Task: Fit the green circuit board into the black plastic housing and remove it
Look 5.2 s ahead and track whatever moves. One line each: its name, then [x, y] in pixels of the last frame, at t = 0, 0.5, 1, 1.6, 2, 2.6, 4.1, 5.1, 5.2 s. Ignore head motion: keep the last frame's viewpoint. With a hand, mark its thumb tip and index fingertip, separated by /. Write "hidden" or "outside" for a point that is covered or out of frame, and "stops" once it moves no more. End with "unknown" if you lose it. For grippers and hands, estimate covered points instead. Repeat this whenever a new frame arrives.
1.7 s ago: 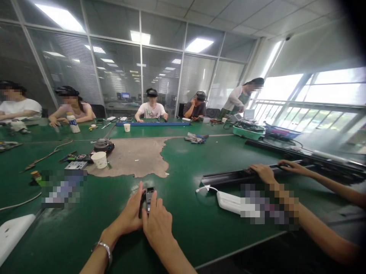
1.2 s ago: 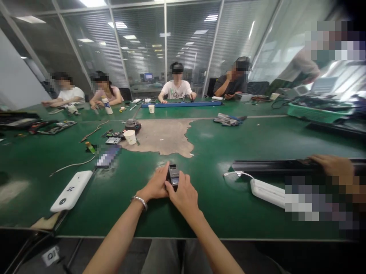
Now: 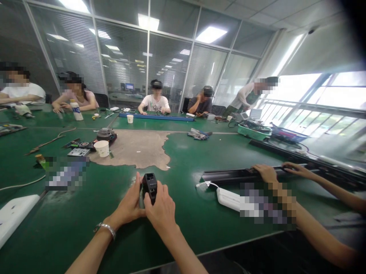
black plastic housing: [150, 186] [146, 188] [147, 190] [146, 190] [148, 192] [148, 191] [159, 187] [148, 192] [148, 193]
left hand: [151, 210]/[139, 174] [148, 205]/[138, 175] [147, 202]/[140, 176] [145, 204]/[143, 178] [145, 207]/[147, 180] [148, 209]/[139, 175] [149, 211]/[139, 175] [144, 214]/[138, 177] [144, 214]/[139, 177]
right hand: [150, 195]/[157, 182] [147, 199]/[153, 181] [146, 200]/[153, 182] [144, 202]/[151, 184] [146, 203]/[154, 184] [148, 201]/[152, 194] [159, 193]/[162, 189] [147, 203]/[153, 194] [145, 204]/[154, 194]

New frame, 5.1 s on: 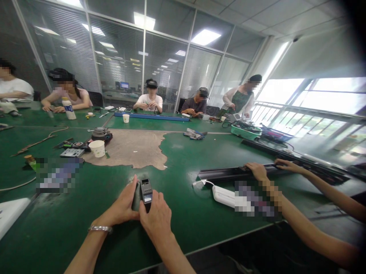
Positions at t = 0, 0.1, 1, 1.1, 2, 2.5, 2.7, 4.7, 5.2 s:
black plastic housing: [146, 192] [146, 192] [168, 190] [168, 190] [155, 185] [148, 189] [147, 192] [165, 193] [159, 189]
left hand: [143, 214]/[136, 177] [142, 213]/[137, 177] [145, 216]/[140, 180] [145, 216]/[141, 181] [146, 214]/[143, 183] [145, 213]/[137, 179] [144, 211]/[138, 178] unknown
right hand: [145, 202]/[152, 193] [144, 203]/[152, 194] [169, 197]/[173, 191] [168, 198]/[173, 191] [155, 191]/[158, 187] [147, 195]/[152, 191] [146, 201]/[152, 191] [165, 200]/[169, 194] [160, 196]/[164, 190]

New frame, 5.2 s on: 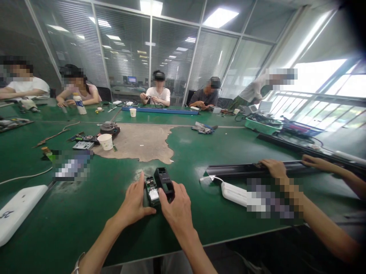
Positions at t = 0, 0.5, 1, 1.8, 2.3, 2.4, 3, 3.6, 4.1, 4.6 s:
black plastic housing: [164, 183] [153, 185] [152, 188] [172, 188] [169, 185] [164, 184] [151, 187] [151, 189] [172, 186] [172, 187]
right hand: [165, 190]/[169, 184] [152, 193]/[160, 183] [152, 197]/[157, 191] [172, 196]/[178, 189] [170, 191]/[173, 187] [164, 190]/[168, 185] [151, 196]/[157, 191] [151, 197]/[157, 195] [173, 193]/[177, 190] [172, 193]/[179, 185]

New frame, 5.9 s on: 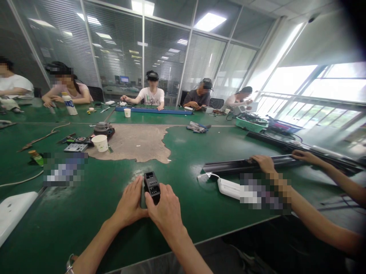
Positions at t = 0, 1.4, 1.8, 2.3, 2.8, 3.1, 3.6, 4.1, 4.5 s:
black plastic housing: [152, 186] [170, 182] [170, 187] [170, 184] [153, 181] [148, 180] [148, 183] [165, 171] [167, 180]
left hand: [149, 209]/[144, 178] [150, 214]/[145, 177] [152, 213]/[147, 179] [155, 206]/[148, 179] [150, 198]/[148, 177] [143, 194]/[141, 173] [144, 197]/[140, 171] [149, 201]/[142, 172] [149, 200]/[144, 174]
right hand: [151, 193]/[157, 191] [170, 188]/[173, 185] [170, 194]/[176, 188] [171, 190]/[174, 186] [153, 187]/[158, 183] [147, 189]/[153, 183] [147, 191]/[153, 187] [166, 177]/[169, 173] [167, 186]/[172, 182]

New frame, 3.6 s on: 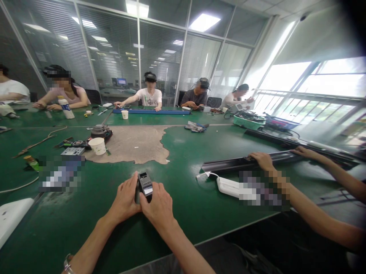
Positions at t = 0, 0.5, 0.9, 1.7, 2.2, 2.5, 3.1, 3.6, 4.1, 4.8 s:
black plastic housing: [146, 185] [162, 172] [165, 181] [151, 178] [145, 184] [147, 186] [158, 174] [167, 180] [158, 173] [146, 177]
left hand: [143, 199]/[138, 173] [148, 203]/[140, 174] [148, 202]/[142, 176] [147, 200]/[142, 177] [143, 200]/[137, 173] [142, 202]/[138, 173] [148, 206]/[141, 175] [149, 202]/[143, 176] [148, 195]/[143, 174] [143, 189]/[135, 165]
right hand: [145, 193]/[151, 188] [163, 178]/[167, 173] [166, 187]/[170, 182] [150, 186]/[156, 180] [145, 194]/[152, 182] [144, 197]/[153, 183] [160, 182]/[163, 175] [167, 187]/[172, 183] [159, 180]/[163, 176] [145, 184]/[152, 179]

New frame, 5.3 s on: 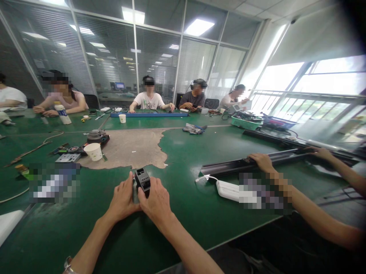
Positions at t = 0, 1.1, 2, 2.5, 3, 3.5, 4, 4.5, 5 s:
black plastic housing: [142, 180] [163, 178] [144, 184] [145, 184] [146, 185] [152, 175] [160, 180] [159, 181] [143, 179]
right hand: [143, 189]/[149, 183] [164, 184]/[168, 181] [143, 195]/[150, 185] [144, 195]/[150, 186] [144, 194]/[150, 186] [153, 184]/[156, 177] [161, 188]/[166, 181] [161, 187]/[163, 181] [143, 188]/[149, 182]

